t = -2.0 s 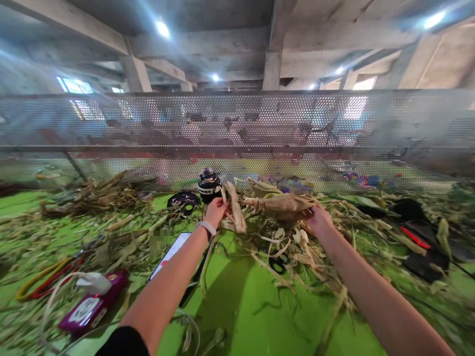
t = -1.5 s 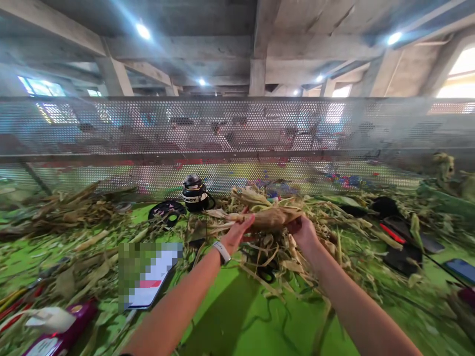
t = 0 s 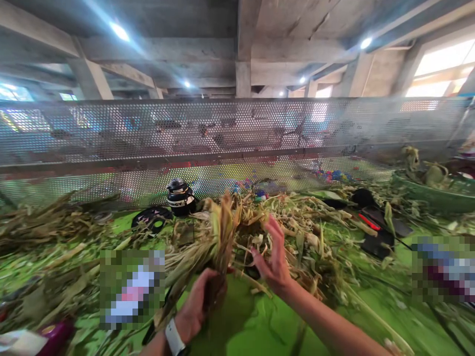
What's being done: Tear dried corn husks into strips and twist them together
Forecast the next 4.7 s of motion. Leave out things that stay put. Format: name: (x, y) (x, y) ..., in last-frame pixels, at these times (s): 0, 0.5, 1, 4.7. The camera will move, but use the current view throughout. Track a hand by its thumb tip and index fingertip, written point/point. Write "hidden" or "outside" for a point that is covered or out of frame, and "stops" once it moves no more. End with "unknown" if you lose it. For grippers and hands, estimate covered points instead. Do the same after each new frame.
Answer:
bundle of yellow-green corn husks: hidden (222, 245) (207, 244) (230, 229)
right hand: (257, 247)/(262, 225) (253, 237)/(249, 250) (228, 284)/(245, 318) (237, 268)/(238, 271)

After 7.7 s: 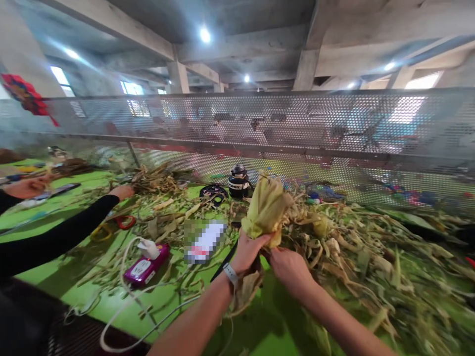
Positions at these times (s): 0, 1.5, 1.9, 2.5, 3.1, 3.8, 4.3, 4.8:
bundle of yellow-green corn husks: (265, 213) hidden (262, 158) (279, 198) (284, 198) (284, 198) (284, 198) (288, 195)
broad tan corn husk leaf: hidden (278, 212) (289, 243) (305, 266) (315, 269) (306, 287) (315, 278) (306, 271)
right hand: (273, 257)/(270, 260) (281, 235)/(282, 230) (295, 248)/(296, 264) (350, 247)/(341, 241) (358, 247)/(360, 252) outside (352, 236)/(350, 238) (327, 244)/(325, 246)

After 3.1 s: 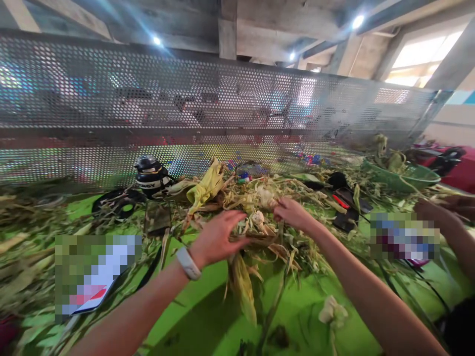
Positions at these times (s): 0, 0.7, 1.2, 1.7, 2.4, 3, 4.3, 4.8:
bundle of yellow-green corn husks: (207, 187) (207, 187) (207, 187) (209, 182) (207, 185) (219, 185) stops
broad tan corn husk leaf: (249, 243) (243, 262) (248, 251) (240, 249) (240, 249) (240, 249) (234, 220) (224, 234)
left hand: (246, 241)/(246, 218) (248, 292)/(248, 262) (249, 264)/(248, 238) (210, 193)/(206, 195) (174, 227)/(175, 231) (204, 200)/(206, 184) (230, 243)/(229, 244) (208, 238)/(216, 248)
right hand: (275, 212)/(276, 216) (332, 288)/(325, 301) (272, 204)/(271, 206) (251, 219)/(250, 221) (198, 205)/(205, 199) (225, 196)/(221, 181) (253, 216)/(249, 193) (224, 234)/(225, 233)

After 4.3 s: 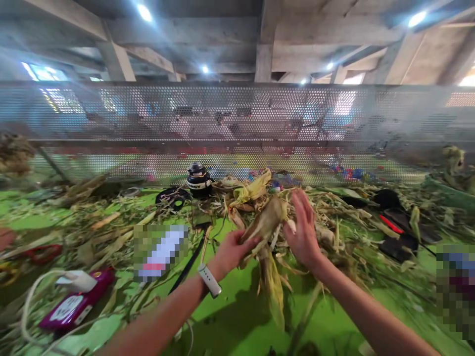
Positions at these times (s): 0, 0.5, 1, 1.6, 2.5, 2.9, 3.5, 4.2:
broad tan corn husk leaf: (265, 225) (255, 238) (254, 259) (246, 252) (256, 247) (259, 251) (260, 261) (258, 256)
left hand: (265, 243)/(262, 246) (244, 236)/(250, 247) unknown
right hand: (287, 224)/(285, 201) (258, 235)/(258, 235) (255, 243)/(255, 246) (250, 260)/(246, 261) (255, 247)/(254, 251) (256, 245)/(253, 243) (253, 256)/(252, 254) (257, 256)/(255, 259)

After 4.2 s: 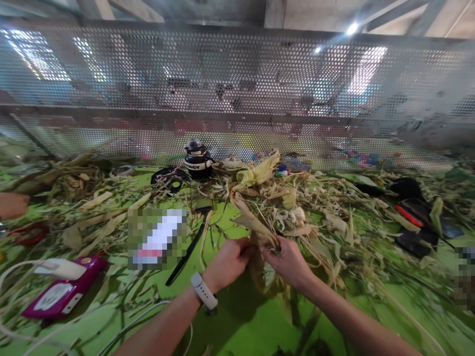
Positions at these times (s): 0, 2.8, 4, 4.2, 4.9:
broad tan corn husk leaf: (261, 243) (330, 206) (260, 261) (259, 262) (258, 269)
left hand: (255, 248)/(258, 255) (204, 219)/(201, 230) (266, 254)/(268, 249) (266, 258)/(268, 256) (264, 270)/(269, 267)
right hand: (263, 247)/(260, 249) (317, 199)/(326, 208) (264, 259)/(265, 262) (263, 259)/(267, 265) (263, 271)/(266, 277)

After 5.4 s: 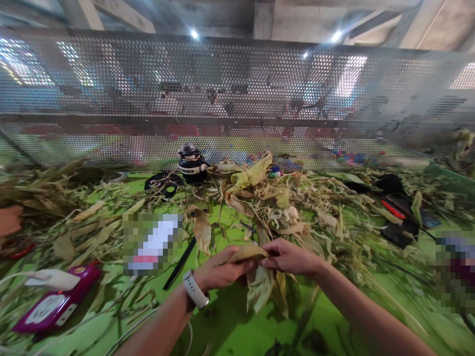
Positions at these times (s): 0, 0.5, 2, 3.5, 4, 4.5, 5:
broad tan corn husk leaf: (255, 265) (257, 256) (254, 263) (294, 219) (265, 251) (275, 249) (275, 251)
thin pale green husk strip: hidden hidden hidden (207, 236) (241, 257) (233, 244) hidden
left hand: (259, 266)/(261, 268) (236, 253)/(241, 260) (262, 264)/(255, 270) (199, 225)/(203, 228) (236, 241)/(235, 251) (239, 233)/(236, 225) (238, 230)/(231, 229)
right hand: (263, 267)/(265, 273) (272, 246)/(268, 247) (254, 261)/(263, 274) (290, 216)/(298, 225) (266, 238)/(273, 246) (269, 231)/(269, 229) (270, 231)/(278, 242)

